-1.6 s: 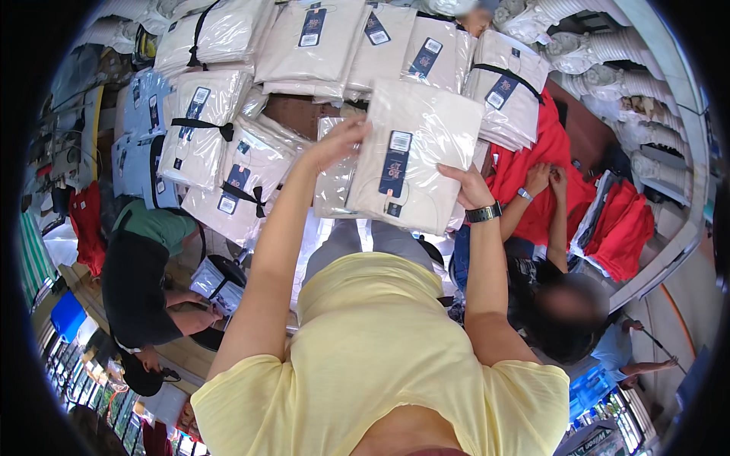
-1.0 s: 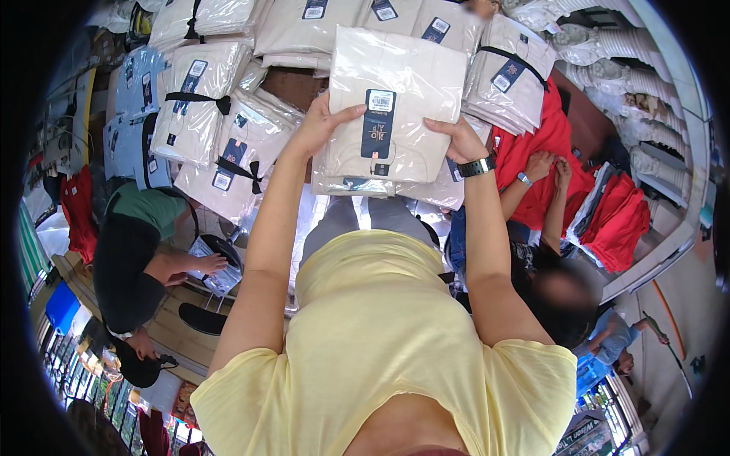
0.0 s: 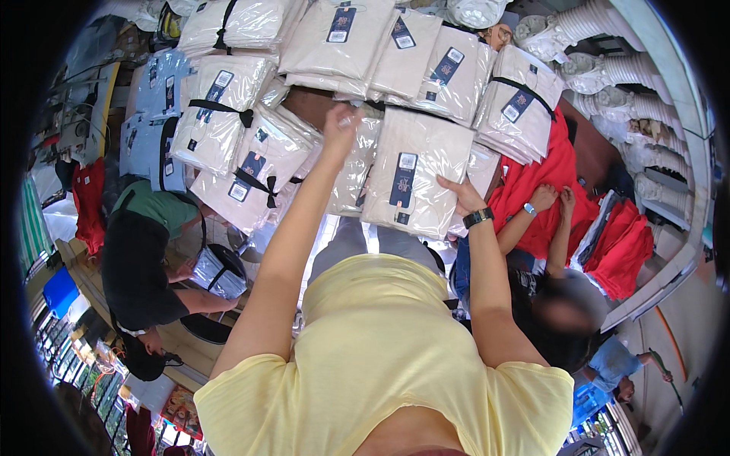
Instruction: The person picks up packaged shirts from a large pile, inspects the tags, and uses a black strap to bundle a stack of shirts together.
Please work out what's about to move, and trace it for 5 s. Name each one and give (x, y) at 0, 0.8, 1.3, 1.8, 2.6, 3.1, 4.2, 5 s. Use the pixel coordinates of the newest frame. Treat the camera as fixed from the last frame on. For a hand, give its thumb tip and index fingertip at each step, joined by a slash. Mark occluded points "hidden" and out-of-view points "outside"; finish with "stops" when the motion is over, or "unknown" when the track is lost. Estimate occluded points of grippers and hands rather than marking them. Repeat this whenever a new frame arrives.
small stack of bagged cream shirts: (335, 41) (338, 40) (335, 46) (346, 85) (412, 174) (403, 181) (458, 75) (461, 76)
left hand: (362, 114)/(345, 109) (326, 49)/(318, 58) (325, 70)/(320, 73) (347, 124)/(338, 119) (349, 150)/(391, 166) (379, 205)/(373, 169) (355, 73)/(337, 61) (328, 62)/(326, 68)
right hand: (439, 179)/(437, 166) (393, 116)/(403, 103) (365, 59)/(386, 66) (370, 81)/(373, 91) (442, 196)/(435, 179) (428, 199)/(424, 182) (479, 82)/(504, 80) (379, 78)/(362, 64)

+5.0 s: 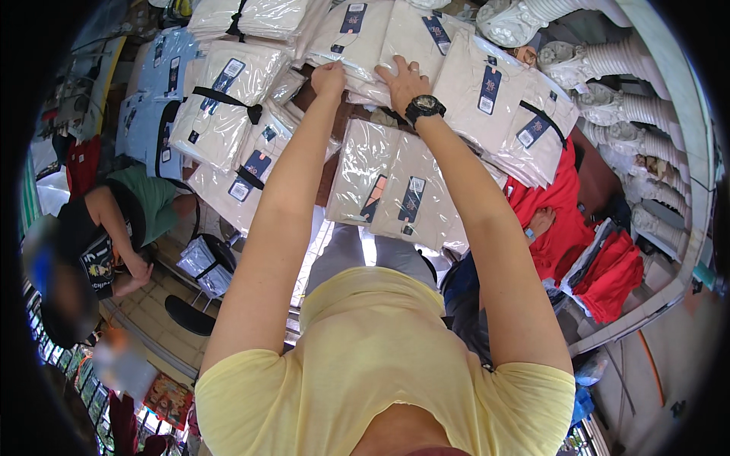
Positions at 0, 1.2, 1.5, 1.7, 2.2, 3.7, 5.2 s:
cream shirt in plastic bag: (415, 194) (434, 196) (408, 192) (408, 192) (408, 192) (434, 261) (440, 222)
small stack of bagged cream shirts: (346, 36) (348, 36) (341, 31) (333, 36) (323, 132) (313, 365) (364, 229)
left hand: (343, 60)/(340, 67) (346, 46)/(334, 62) (345, 41)/(335, 54) (348, 48)/(353, 51) (347, 155)/(347, 144) (290, 177)/(322, 173) (325, 187)/(334, 185)
right hand: (396, 84)/(380, 68) (457, 210)/(471, 204) (390, 114)/(374, 94) (394, 86)/(385, 70) (414, 131)/(390, 135) (474, 242)/(470, 221) (450, 206)/(456, 196)

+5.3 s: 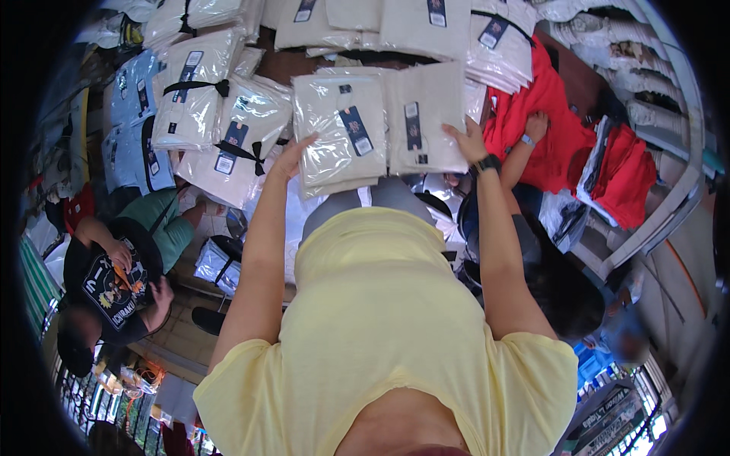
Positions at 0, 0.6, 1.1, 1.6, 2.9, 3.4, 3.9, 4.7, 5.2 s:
cream shirt in plastic bag: (425, 117) (333, 125) (328, 123) (399, 105) (426, 114) (444, 90) hidden hidden hidden
small stack of bagged cream shirts: (340, 131) (395, 95) (346, 70) hidden hidden hidden hidden hidden hidden
cream shirt in plastic bag: (306, 23) (306, 23) (306, 23) (306, 23) (332, 114) (385, 143) (399, 116) (415, 119) (422, 127)
left hand: (315, 139)/(320, 135) (306, 125)/(320, 124) (329, 151)/(329, 136) (325, 71)/(305, 65) (277, 144)/(263, 130) (418, 106)/(424, 87) (392, 102)/(366, 79) (400, 128)/(366, 101) (407, 144)/(384, 110)
right hand: (445, 127)/(448, 114) (370, 142)/(381, 125) (377, 129)/(395, 121) (428, 129)/(431, 115) (427, 129)/(433, 115) (442, 126)/(437, 121) (447, 114)/(438, 114) (429, 127)/(432, 117) (443, 149)/(442, 132)

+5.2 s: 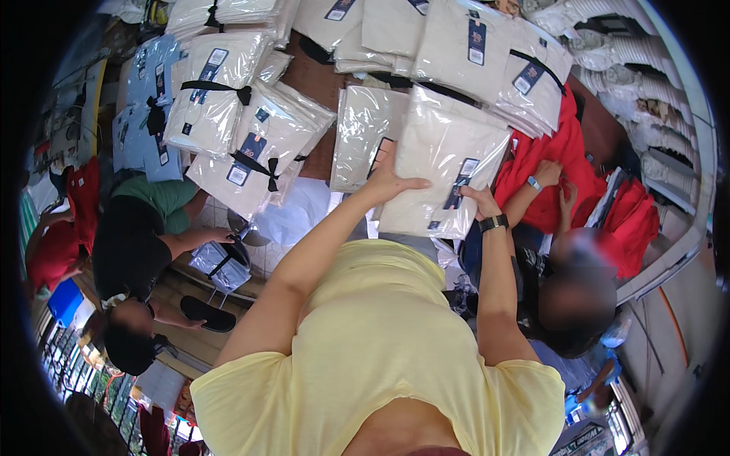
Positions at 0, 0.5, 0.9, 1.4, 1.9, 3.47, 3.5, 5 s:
cream shirt in plastic bag: hidden (394, 160) (370, 177) (331, 207) (353, 223) (282, 222) (282, 223) (295, 213)
small stack of bagged cream shirts: hidden (393, 146) (361, 169) (311, 210) (379, 233) (247, 233) (247, 233) (260, 224)
cream shirt in plastic bag: (443, 165) (393, 180) (369, 140) (366, 195) (325, 226) (312, 209) (312, 210) (325, 200)
bagged cream shirts with orange stickers: (367, 137) (367, 137) (367, 137) (367, 137) (367, 137) (380, 135) (380, 135) (392, 137)
left hand: (427, 184)/(408, 144) (363, 182)/(354, 147) (342, 152)/(337, 129) (302, 185)/(335, 159) (298, 201)/(327, 186) (285, 293)/(277, 271) (285, 293)/(277, 271) (286, 278)/(281, 256)
right hand: (460, 191)/(461, 171) (421, 172)/(421, 154) (405, 150)/(415, 117) (413, 154)/(381, 130) (386, 98)/(319, 136) (389, 140)/(414, 132) (389, 140)/(413, 131) (408, 144)/(415, 133)

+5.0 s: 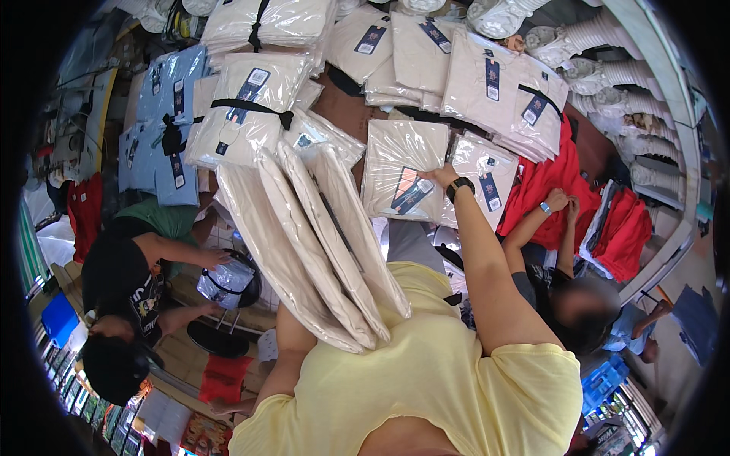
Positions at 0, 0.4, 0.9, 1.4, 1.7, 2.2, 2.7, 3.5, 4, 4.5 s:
cream shirt in plastic bag: (331, 242) (329, 242) (319, 246) (333, 259) (351, 248) (384, 208) (410, 176) hidden hidden hidden
small stack of bagged cream shirts: (294, 253) (291, 253) (281, 264) (299, 278) (316, 268) (368, 207) (411, 159) hidden hidden hidden
cream shirt in plastic bag: (363, 228) (360, 228) (350, 234) (362, 239) (379, 228) (395, 198) (406, 190) (399, 172) (400, 166) (405, 166)
bagged cream shirts with orange stickers: (404, 169) (402, 168) (438, 100) (372, 59) (367, 53) (359, 57) stops
left hand: (326, 306)/(316, 285) (321, 309)/(311, 288) (321, 312)/(314, 295) (335, 304)/(327, 286) (311, 239)/(326, 220) (376, 199)/(372, 179) (383, 187)/(381, 168) (391, 164)/(369, 150) (391, 174)/(362, 155) (280, 200)/(267, 199)
right hand: (421, 174)/(426, 164) (417, 172)/(421, 162) (473, 104)/(467, 97) (388, 51)/(385, 55) (390, 46)/(423, 31) (444, 208)/(441, 160) (428, 184)/(430, 173) (416, 178)/(435, 166) (413, 175)/(435, 159) (424, 181)/(451, 157)

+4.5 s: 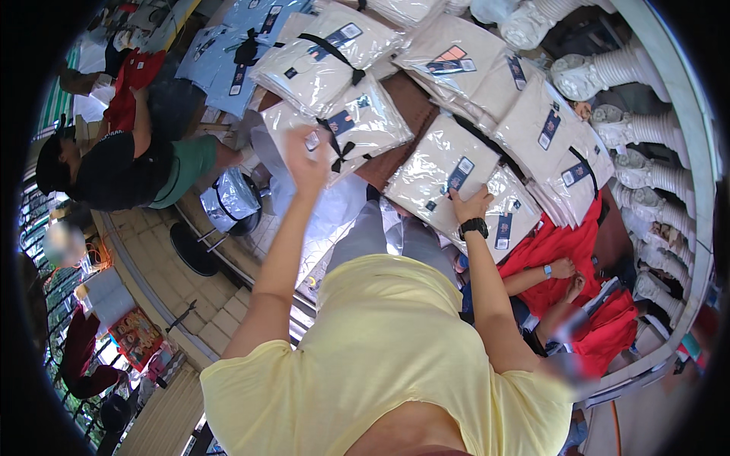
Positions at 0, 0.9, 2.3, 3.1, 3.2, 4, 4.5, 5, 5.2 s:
black fabric strap: (246, 51) (246, 49) (428, 114) (451, 66) (443, 54) (426, 118) (460, 63) (420, 127) (410, 135)
left hand: (324, 137)/(314, 130) (251, 57)/(238, 43) (441, 107)/(409, 94) (409, 54)/(414, 49) (402, 38)/(406, 37) (427, 50)/(434, 20) outside/(410, 8) (445, 201)/(453, 187) (394, 160)/(392, 157)
right hand: (453, 193)/(486, 185) (451, 190)/(475, 181) (439, 121)/(434, 123) (485, 77)/(485, 86) (484, 78)/(482, 87) (463, 195)/(461, 186) (493, 163)/(490, 158) (445, 198)/(449, 186) (461, 203)/(478, 195)

